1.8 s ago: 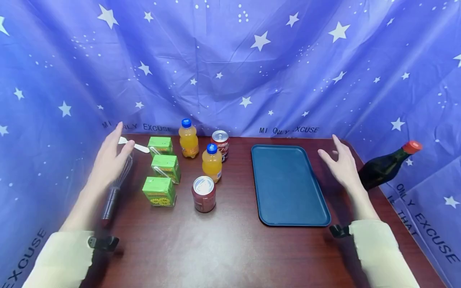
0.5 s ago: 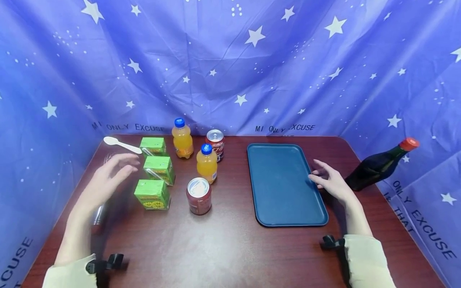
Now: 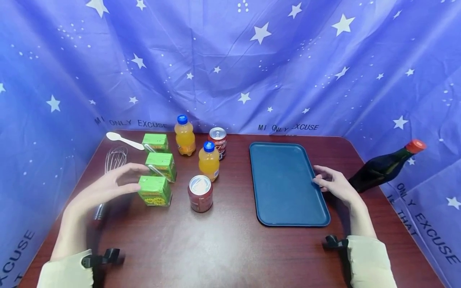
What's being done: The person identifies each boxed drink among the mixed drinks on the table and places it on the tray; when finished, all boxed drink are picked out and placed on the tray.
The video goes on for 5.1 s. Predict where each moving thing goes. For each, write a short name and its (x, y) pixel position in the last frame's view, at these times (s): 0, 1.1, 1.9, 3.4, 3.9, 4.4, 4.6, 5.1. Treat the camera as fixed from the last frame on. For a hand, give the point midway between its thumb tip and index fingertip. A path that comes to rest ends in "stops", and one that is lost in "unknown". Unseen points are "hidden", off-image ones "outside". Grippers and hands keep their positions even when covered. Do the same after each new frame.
green drink carton: (155, 191) (155, 190) (150, 186) (167, 132) (196, 124) (228, 121) (238, 122) (260, 121)
left hand: (147, 179) (152, 187) (146, 180) (165, 121) (195, 111) (228, 109) (237, 109) (261, 108)

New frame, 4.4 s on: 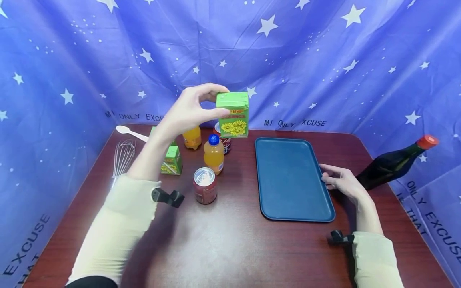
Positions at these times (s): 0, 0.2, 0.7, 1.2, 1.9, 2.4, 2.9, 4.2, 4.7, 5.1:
green drink carton: (233, 114) (242, 116) (264, 114) (278, 119) (280, 127) (278, 134) (277, 138) stops
left hand: (233, 102) (242, 103) (265, 102) (281, 109) (284, 118) (281, 124) (281, 129) (279, 130) (279, 127) (281, 122)

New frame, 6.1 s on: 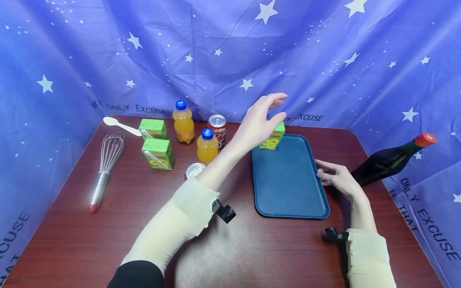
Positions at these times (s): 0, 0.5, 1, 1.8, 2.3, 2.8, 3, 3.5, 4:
left hand: (290, 103) (269, 100) (235, 102) (160, 114) (150, 124) (146, 131) (150, 134) (154, 140) (158, 146)

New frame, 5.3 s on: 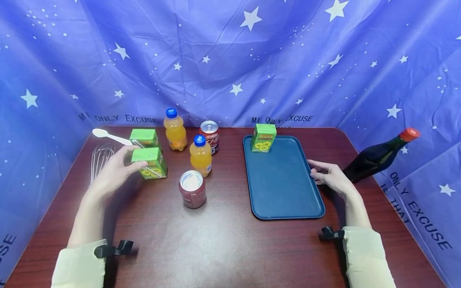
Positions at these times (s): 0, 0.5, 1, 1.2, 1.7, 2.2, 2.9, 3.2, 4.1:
green drink carton: (150, 163) (147, 159) (144, 154) (144, 153) (146, 139) (160, 128) (197, 120) (212, 120) (249, 134)
left hand: (146, 156) (142, 150) (136, 147) (135, 145) (138, 131) (152, 119) (194, 111) (212, 112) (251, 125)

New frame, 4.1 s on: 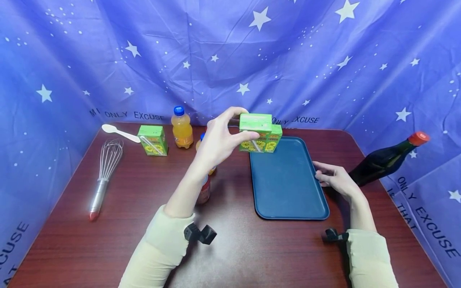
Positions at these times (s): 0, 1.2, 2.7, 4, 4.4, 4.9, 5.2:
green drink carton: (255, 133) (271, 146) (271, 154) stops
left hand: (257, 124) (275, 136) (275, 145) (274, 145) (275, 145) stops

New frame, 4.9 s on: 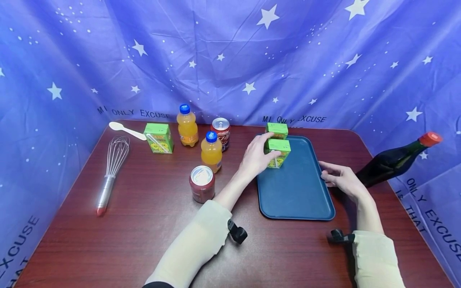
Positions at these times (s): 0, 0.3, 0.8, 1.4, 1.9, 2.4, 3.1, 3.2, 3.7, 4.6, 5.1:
left hand: (281, 141) (280, 141) (284, 141) (282, 138) (245, 132) (221, 130) (190, 127) (183, 126) (161, 118) (151, 116) (159, 128)

